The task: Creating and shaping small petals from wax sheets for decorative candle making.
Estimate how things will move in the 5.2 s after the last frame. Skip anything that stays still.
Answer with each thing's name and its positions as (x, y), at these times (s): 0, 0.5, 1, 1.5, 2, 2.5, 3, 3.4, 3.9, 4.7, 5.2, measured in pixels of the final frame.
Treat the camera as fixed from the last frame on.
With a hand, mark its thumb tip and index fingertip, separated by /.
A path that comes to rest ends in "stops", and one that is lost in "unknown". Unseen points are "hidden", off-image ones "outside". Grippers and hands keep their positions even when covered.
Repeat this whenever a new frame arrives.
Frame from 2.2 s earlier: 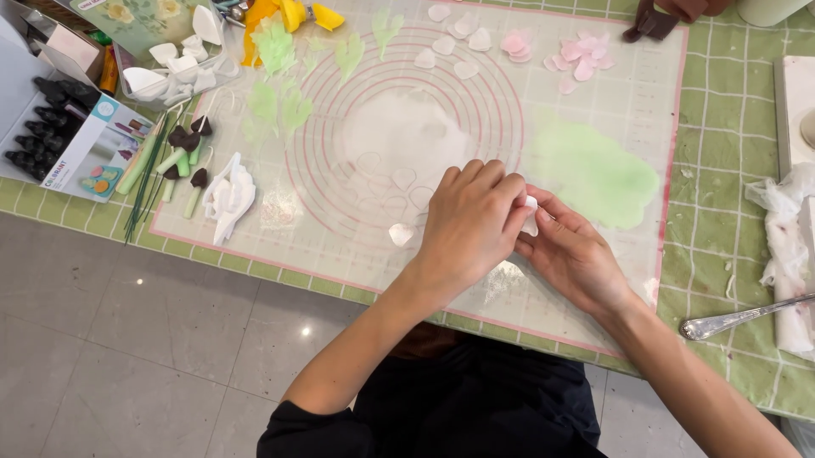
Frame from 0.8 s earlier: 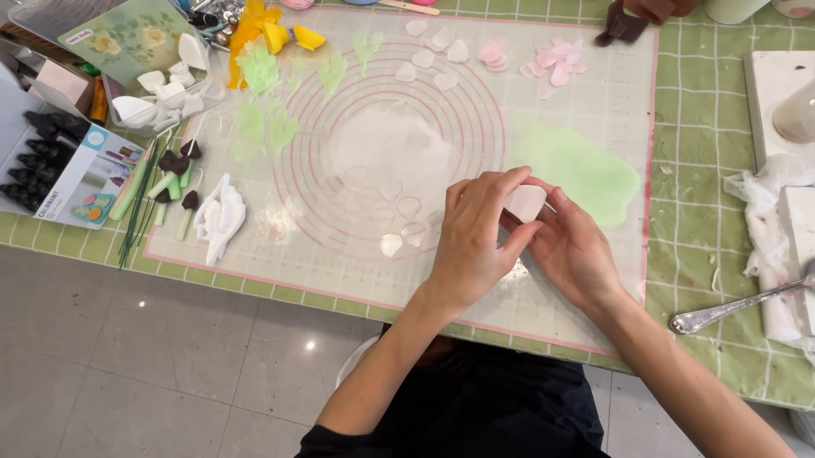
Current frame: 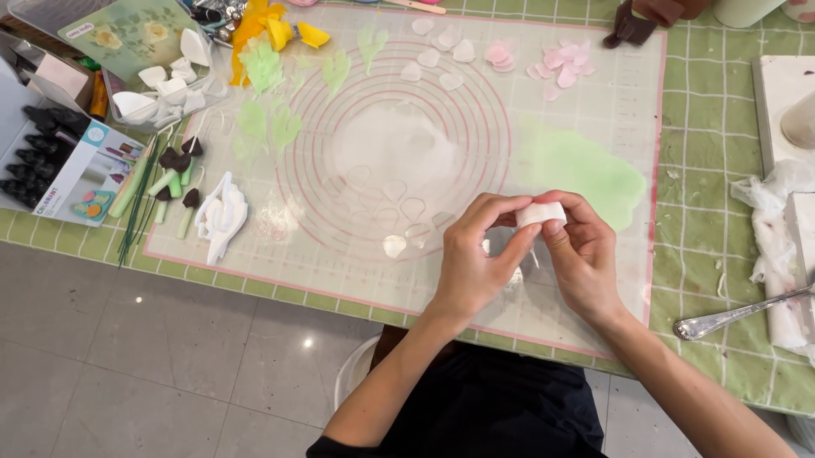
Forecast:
white concave petal mold half: (541, 216) (548, 203) (544, 212) (546, 201) (535, 213) (540, 217) (543, 231) (536, 235) (532, 232) (528, 227) (573, 221)
white convex petal mold half: (539, 211) (544, 198) (540, 207) (541, 197) (511, 219) (498, 259) hidden hidden hidden (500, 265) (500, 265)
thin white wax petal: hidden hidden hidden hidden hidden (539, 217) (539, 233) (532, 236) (526, 230) (434, 119) (388, 64)
left hand: (538, 228)/(529, 200) (550, 215)/(532, 186) (540, 224)/(534, 195) (537, 210)/(520, 168) (522, 229)/(519, 198) (503, 264)/(500, 241) (528, 232)/(531, 209) (526, 224)/(526, 220) (525, 222)/(522, 208) (422, 84)/(423, 79) (447, 136)/(453, 133)
right hand: (549, 220)/(540, 199) (557, 208)/(547, 186) (555, 214)/(542, 198) (568, 203)/(548, 174) (544, 218)/(521, 199) (574, 210)/(530, 200) (563, 225)/(526, 220) (555, 228)/(520, 226) (558, 223)/(518, 219) (559, 212)/(515, 212) (593, 195)/(567, 207)

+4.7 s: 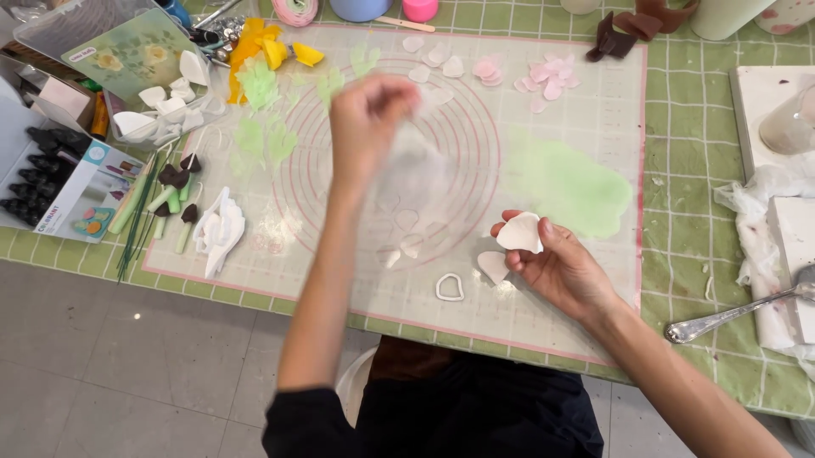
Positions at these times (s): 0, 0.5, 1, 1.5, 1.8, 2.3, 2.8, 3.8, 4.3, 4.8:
white concave petal mold half: (520, 233) (562, 226) (551, 250) (456, 205) hidden hidden hidden hidden hidden hidden
white petal outline cutter: (448, 288) (448, 288) (383, 227) (326, 174) (326, 177) (335, 176) (337, 178) (326, 182) (325, 183) (301, 157)
thin white wax petal: (423, 131) (377, 80) stops
left hand: (412, 98)/(413, 93) (438, 146)/(444, 144) (438, 281)/(435, 250) (339, 187)/(322, 147) (327, 178)/(315, 151) (332, 184)/(325, 168) (331, 186)/(325, 177) (334, 194)/(323, 174) (336, 191)/(322, 174) (301, 165)/(290, 143)
right hand: (548, 218)/(507, 219) (580, 201)/(556, 212) (548, 226)/(535, 231) (418, 213)/(422, 205) (358, 183)/(351, 165) (340, 189)/(342, 169) (343, 185)/(358, 181) (344, 201)/(329, 163) (350, 203)/(334, 166) (348, 192)/(338, 153)

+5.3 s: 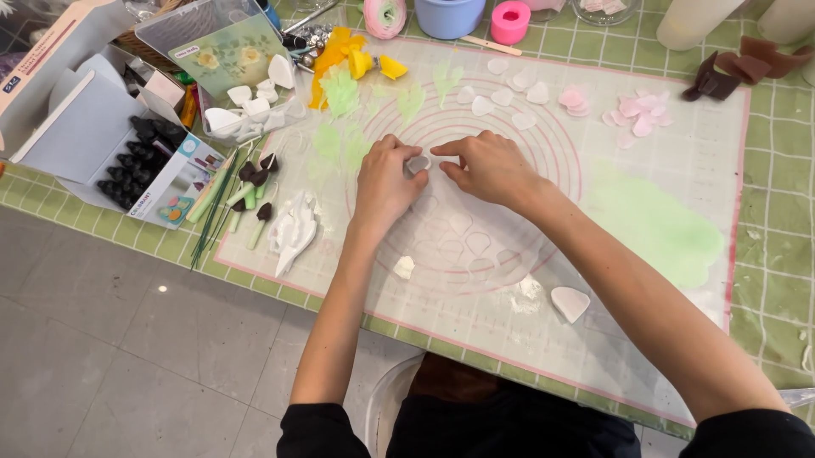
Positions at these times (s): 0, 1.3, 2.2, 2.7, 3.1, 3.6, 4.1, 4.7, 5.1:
white concave petal mold half: hidden hidden hidden hidden hidden (618, 283) (615, 282) (608, 270) (604, 261)
white petal outline cutter: (418, 164) (426, 165) (425, 161) (419, 151) (524, 218) (559, 273) (548, 286) (539, 299) (540, 313)
thin white wax petal: hidden hidden hidden hidden (522, 217) (559, 272) (550, 281) (571, 250) (565, 263)
left hand: (423, 176)/(420, 152) (430, 185)/(421, 161) (429, 172)/(429, 158) (412, 145)/(406, 140) (514, 216)/(514, 198) (559, 271)/(568, 259) (555, 281)/(545, 265) (526, 286)/(537, 270) (559, 275)/(561, 263)
right hand: (447, 168)/(435, 154) (452, 166)/(438, 168) (456, 173)/(430, 157) (442, 189)/(432, 128) (533, 239)/(521, 197) (573, 292)/(559, 250) (571, 280)/(561, 262) (597, 257)/(584, 262) (585, 270)/(572, 272)

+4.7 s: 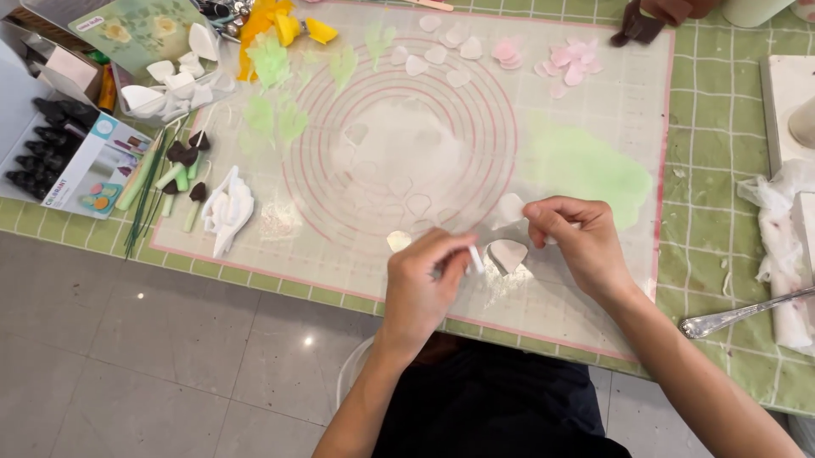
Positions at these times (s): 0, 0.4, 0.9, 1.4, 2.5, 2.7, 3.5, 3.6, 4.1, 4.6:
white concave petal mold half: (545, 222) (540, 214) (534, 205) (534, 207) (549, 194) (551, 191) (544, 202) (547, 204) (553, 212) (552, 212)
white convex petal mold half: (507, 254) (507, 254) (507, 254) (507, 254) (507, 254) (514, 256) (543, 195) (546, 198) (551, 206) (550, 206)
thin white wax petal: (511, 207) (502, 220) (528, 208) (532, 207) (547, 194) (549, 191) hidden hidden hidden hidden
left hand: (462, 247)/(470, 230) (493, 232)/(496, 221) (515, 212)/(515, 210) (536, 208)/(522, 206) (522, 220)/(500, 208) (514, 279)/(517, 251) (546, 215)/(545, 166) (550, 225)/(551, 175) (550, 224)/(544, 187) (546, 221)/(543, 191)
right hand: (535, 211)/(524, 218) (525, 225)/(514, 229) (558, 186)/(518, 179) (554, 189)/(512, 182) (582, 178)/(541, 172) (584, 177)/(545, 171) (550, 199)/(531, 177) (552, 198)/(532, 175) (556, 217)/(548, 194) (553, 214)/(544, 195)

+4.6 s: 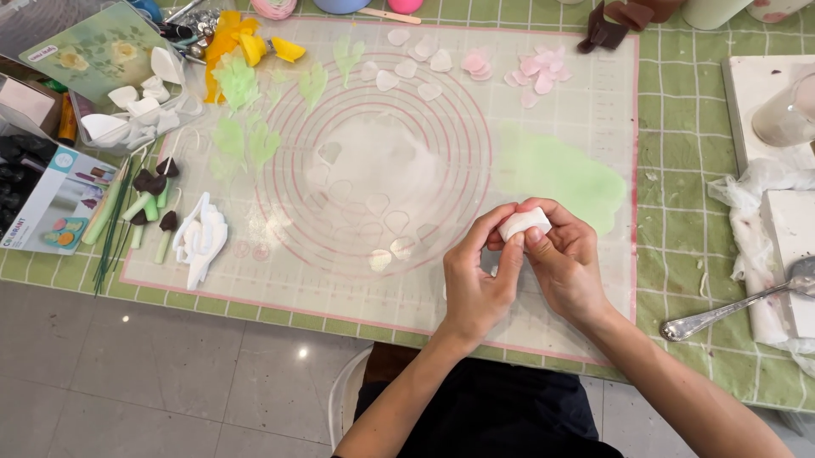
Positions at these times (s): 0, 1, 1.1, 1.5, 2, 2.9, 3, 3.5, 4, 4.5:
white concave petal mold half: (526, 228) (512, 229) (510, 229) (516, 222) (509, 229) (508, 238) (512, 239) (506, 212) (509, 234) (509, 238)
white convex petal mold half: (523, 223) (492, 235) (489, 237) (462, 233) (491, 266) stops
thin white wax petal: hidden hidden hidden (515, 223) (507, 230) (506, 241) (509, 240) (507, 213) (508, 236) (508, 238)
left hand: (520, 238)/(515, 208) (510, 246)/(497, 217) (503, 245)/(493, 219) (470, 234)/(458, 214) (491, 236)/(487, 212) (490, 224)/(479, 220) (489, 227)/(482, 227) (494, 232)/(486, 217) (484, 237)/(489, 229) (479, 231)/(483, 222)
right hand: (528, 229)/(518, 209) (519, 230)/(495, 204) (517, 231)/(493, 208) (548, 208)/(505, 200) (538, 217)/(498, 205) (535, 230)/(496, 221) (543, 221)/(503, 218) (537, 208)/(491, 198) (532, 209)/(503, 217) (535, 211)/(502, 224)

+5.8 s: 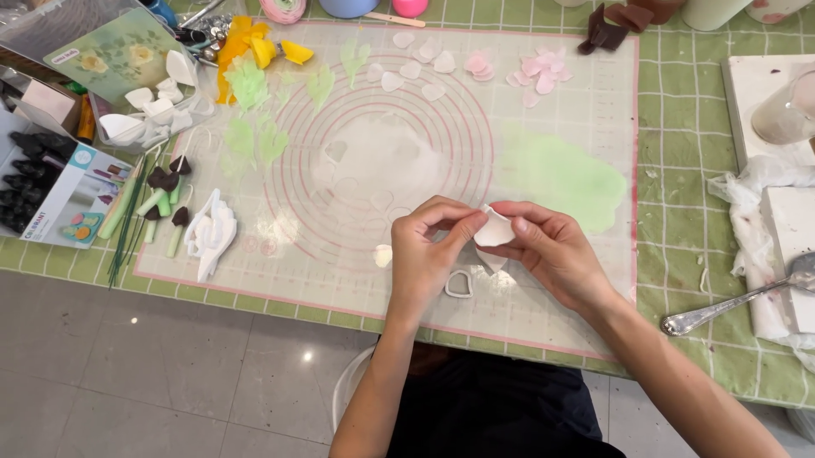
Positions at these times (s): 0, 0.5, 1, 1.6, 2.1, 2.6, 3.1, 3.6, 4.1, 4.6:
white concave petal mold half: (493, 228) (494, 228) (483, 220) (490, 203) (488, 205) (492, 202) (486, 212) (494, 235) (489, 223) (501, 205)
thin white wax petal: (493, 230) (494, 230) (482, 221) hidden hidden hidden (486, 213) (494, 237) (487, 224) hidden
left hand: (482, 217)/(479, 213) (476, 213)/(480, 213) (479, 208)/(477, 207) (497, 222)/(483, 211) (494, 220)/(484, 215) (495, 222)/(490, 210) (464, 211)/(469, 198) (474, 221)/(481, 215) (480, 208)/(476, 204) (516, 222)/(495, 218)
right hand: (519, 219)/(494, 209) (518, 218)/(493, 213) (506, 231)/(497, 181) (510, 221)/(514, 171) (507, 225)/(522, 169) (509, 222)/(530, 166) (513, 215)/(496, 183) (519, 210)/(485, 222) (517, 213)/(493, 214) (529, 209)/(509, 204)

